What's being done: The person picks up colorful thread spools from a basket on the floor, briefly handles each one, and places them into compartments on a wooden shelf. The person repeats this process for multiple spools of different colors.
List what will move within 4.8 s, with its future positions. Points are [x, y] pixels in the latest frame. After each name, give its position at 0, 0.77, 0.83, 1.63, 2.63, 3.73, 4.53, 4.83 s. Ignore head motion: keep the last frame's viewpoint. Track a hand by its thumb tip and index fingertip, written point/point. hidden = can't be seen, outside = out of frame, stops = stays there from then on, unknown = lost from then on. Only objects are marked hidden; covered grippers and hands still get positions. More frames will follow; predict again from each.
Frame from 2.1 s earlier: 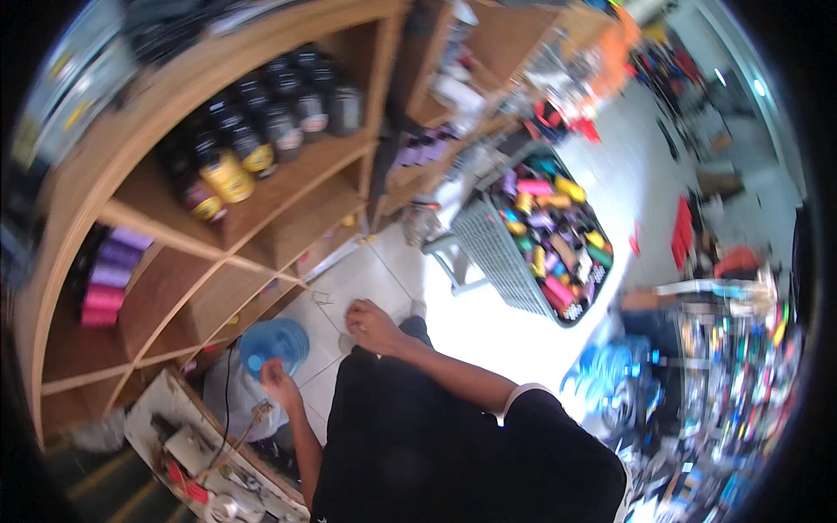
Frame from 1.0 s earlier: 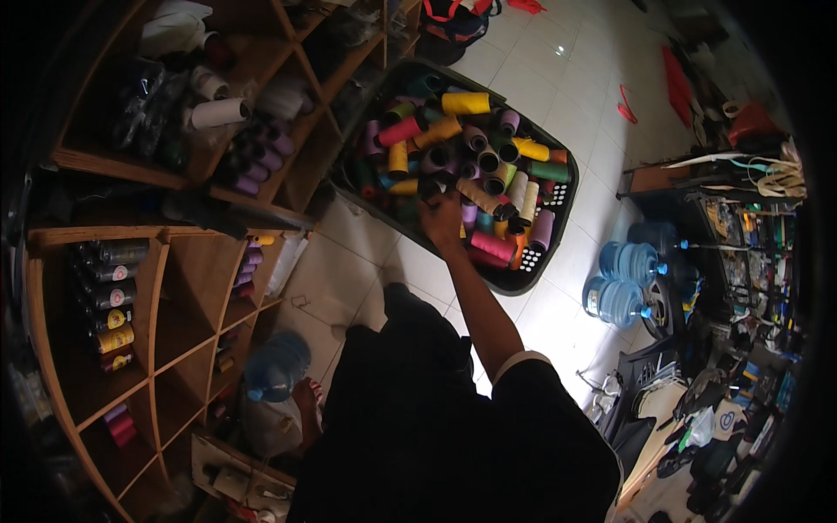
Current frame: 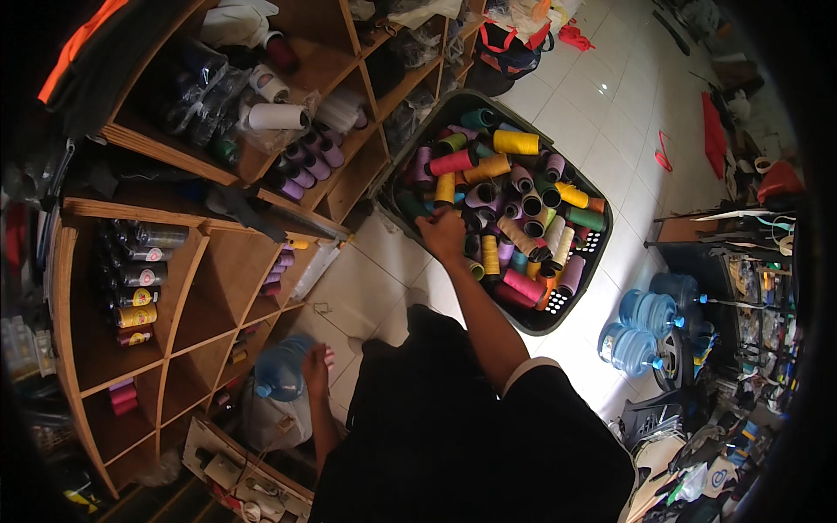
dark green thread spool: [412, 207] [398, 287] [398, 290] [336, 272] [353, 290] [306, 290] [294, 292] [288, 295]
left hand: [320, 345]/[323, 348] [375, 308]/[362, 271] [372, 313]/[358, 275] [333, 315]/[299, 295] [349, 339]/[336, 338] [356, 334]/[312, 343] [306, 321]/[292, 280] [311, 326]/[284, 287]
right hand: [420, 219]/[436, 215] [446, 304]/[449, 266] [443, 306]/[444, 275] [479, 215]/[488, 216] [379, 343]/[381, 333] [319, 341]/[325, 299] [342, 310]/[345, 300] [341, 306]/[332, 286]

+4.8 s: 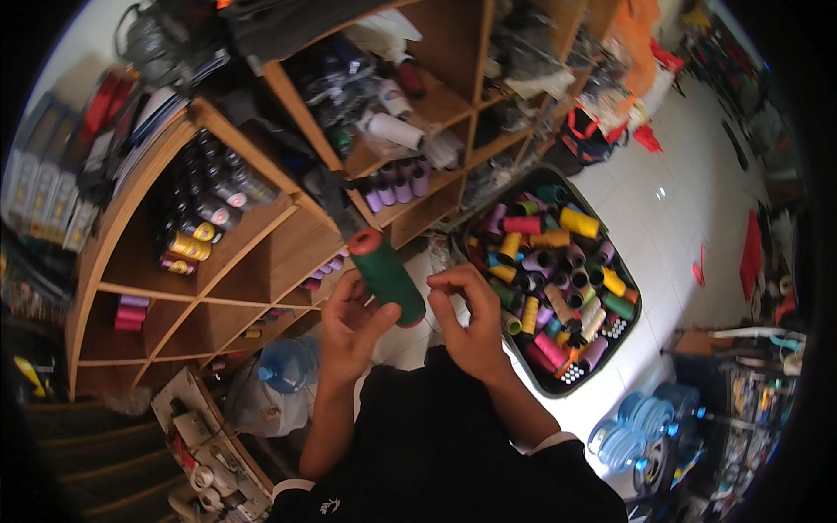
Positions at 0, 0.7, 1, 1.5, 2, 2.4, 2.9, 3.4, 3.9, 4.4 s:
dark green thread spool: [386, 277] [226, 352] [175, 349] [154, 297] [155, 267] stops
left hand: [397, 309]/[383, 270] [256, 361]/[233, 346] [199, 355]/[184, 347] [171, 304]/[162, 299] [172, 274]/[162, 271] [176, 275]/[169, 272] [177, 273]/[175, 273] [170, 277]/[167, 277] [171, 281]/[169, 280] [202, 362]/[198, 357]
right hand: [427, 303]/[427, 283] [266, 380]/[243, 337] [206, 379]/[191, 336] [165, 334]/[171, 285] [153, 303]/[172, 262] [153, 301]/[172, 261] [155, 298]/[174, 266] [156, 297]/[179, 264] [155, 301]/[178, 267] [174, 358]/[172, 337]

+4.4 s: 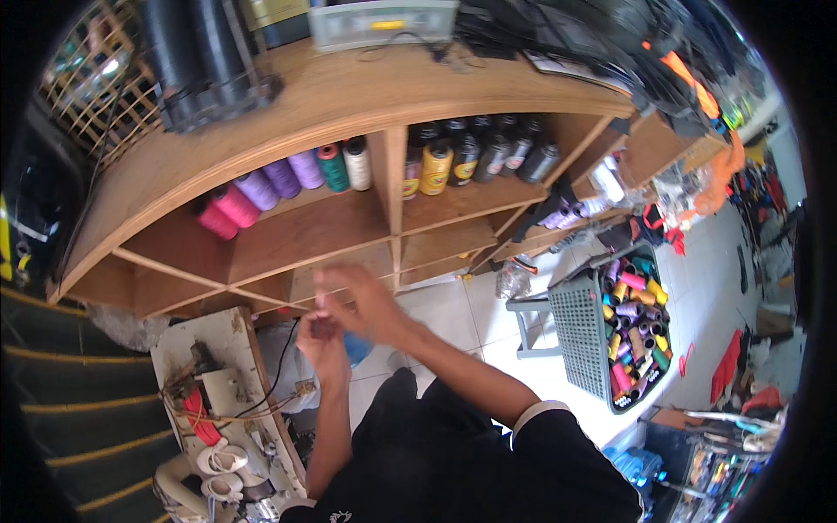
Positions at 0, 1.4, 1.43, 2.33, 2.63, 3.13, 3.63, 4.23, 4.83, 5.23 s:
pinkish-red thread spool: [621, 377] [615, 373] [616, 377] [621, 347] stops
left hand: [334, 317]/[326, 309] [419, 364]/[415, 360] [430, 356]/[423, 355] [439, 360]/[433, 361] [588, 369]/[586, 369] [709, 485]/[705, 493] [713, 488]/[705, 500] [705, 431]/[698, 455] [478, 306]/[485, 309] [410, 383]/[409, 390]
right hand: [323, 303]/[321, 272] [606, 388]/[620, 383] [605, 388]/[620, 382] [594, 384]/[612, 382] [600, 384]/[617, 372] [580, 386]/[594, 378] [585, 387]/[597, 380] [594, 380]/[607, 378] [613, 360]/[617, 356] [597, 286]/[604, 299]

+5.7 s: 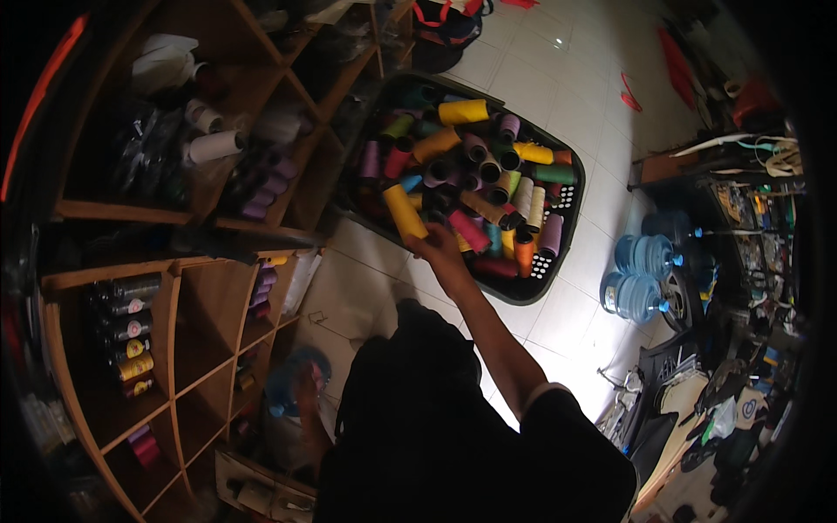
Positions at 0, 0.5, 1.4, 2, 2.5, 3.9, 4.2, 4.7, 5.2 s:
yellow thread spool: [404, 213] [331, 276] [270, 320] [263, 343] [250, 334] [217, 376] [198, 393] [195, 403] [189, 418]
left hand: [305, 364]/[313, 365] [351, 291]/[334, 250] [252, 330]/[279, 266] [260, 342]/[277, 293] [256, 326]/[265, 301] [215, 357]/[236, 321] [194, 380]/[208, 347] [193, 381]/[207, 356] [190, 415]/[188, 376]
right hand: [410, 238]/[414, 228] [379, 305]/[380, 272] [409, 202]/[405, 204] [297, 318]/[298, 308] [296, 332]/[307, 326] [247, 360]/[252, 333] [221, 379]/[216, 355] [209, 390]/[213, 362] [202, 399]/[206, 383]

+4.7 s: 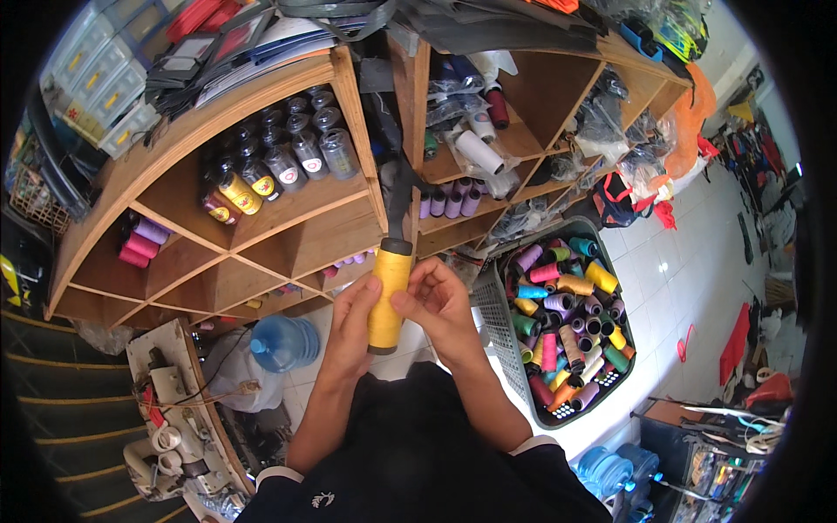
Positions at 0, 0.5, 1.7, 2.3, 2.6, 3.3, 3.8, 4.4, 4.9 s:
yellow thread spool: [388, 295] [343, 297] [181, 249] [184, 219] [182, 220] [181, 221] [174, 226] [174, 226] hidden
left hand: [374, 277]/[399, 273] [326, 294]/[352, 267] [189, 267]/[182, 253] [189, 237]/[183, 220] [188, 229]/[183, 221] [189, 242]/[189, 237] [184, 248]/[182, 246] [303, 384]/[301, 388] [311, 360]/[310, 358]
right hand: [394, 297]/[412, 283] [373, 297]/[385, 289] [209, 283]/[199, 240] [202, 248]/[195, 210] [203, 253]/[193, 214] [204, 259]/[198, 237] [201, 265]/[194, 244] [385, 385]/[390, 376] [527, 370]/[546, 371]

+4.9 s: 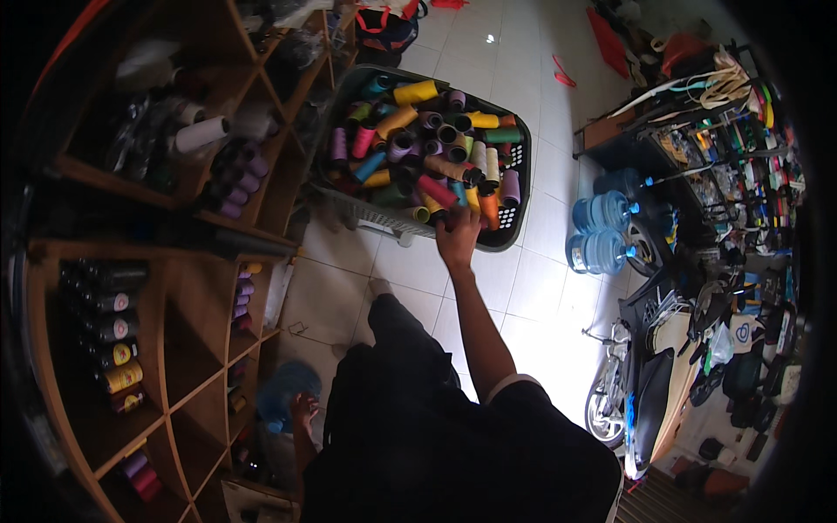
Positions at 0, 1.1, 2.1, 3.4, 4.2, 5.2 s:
pinkish-red thread spool: [438, 192] [323, 238] [316, 238] [314, 239] [267, 241] [271, 251]
left hand: [306, 392]/[306, 392] [328, 240]/[302, 215] [341, 234]/[296, 207] [303, 223]/[306, 182] [273, 220]/[246, 199] [280, 224]/[236, 202]
right hand: [440, 224]/[455, 208] [363, 268]/[353, 203] [356, 244]/[347, 200] [367, 240]/[379, 234] [364, 272]/[354, 233] [355, 225]/[346, 192]

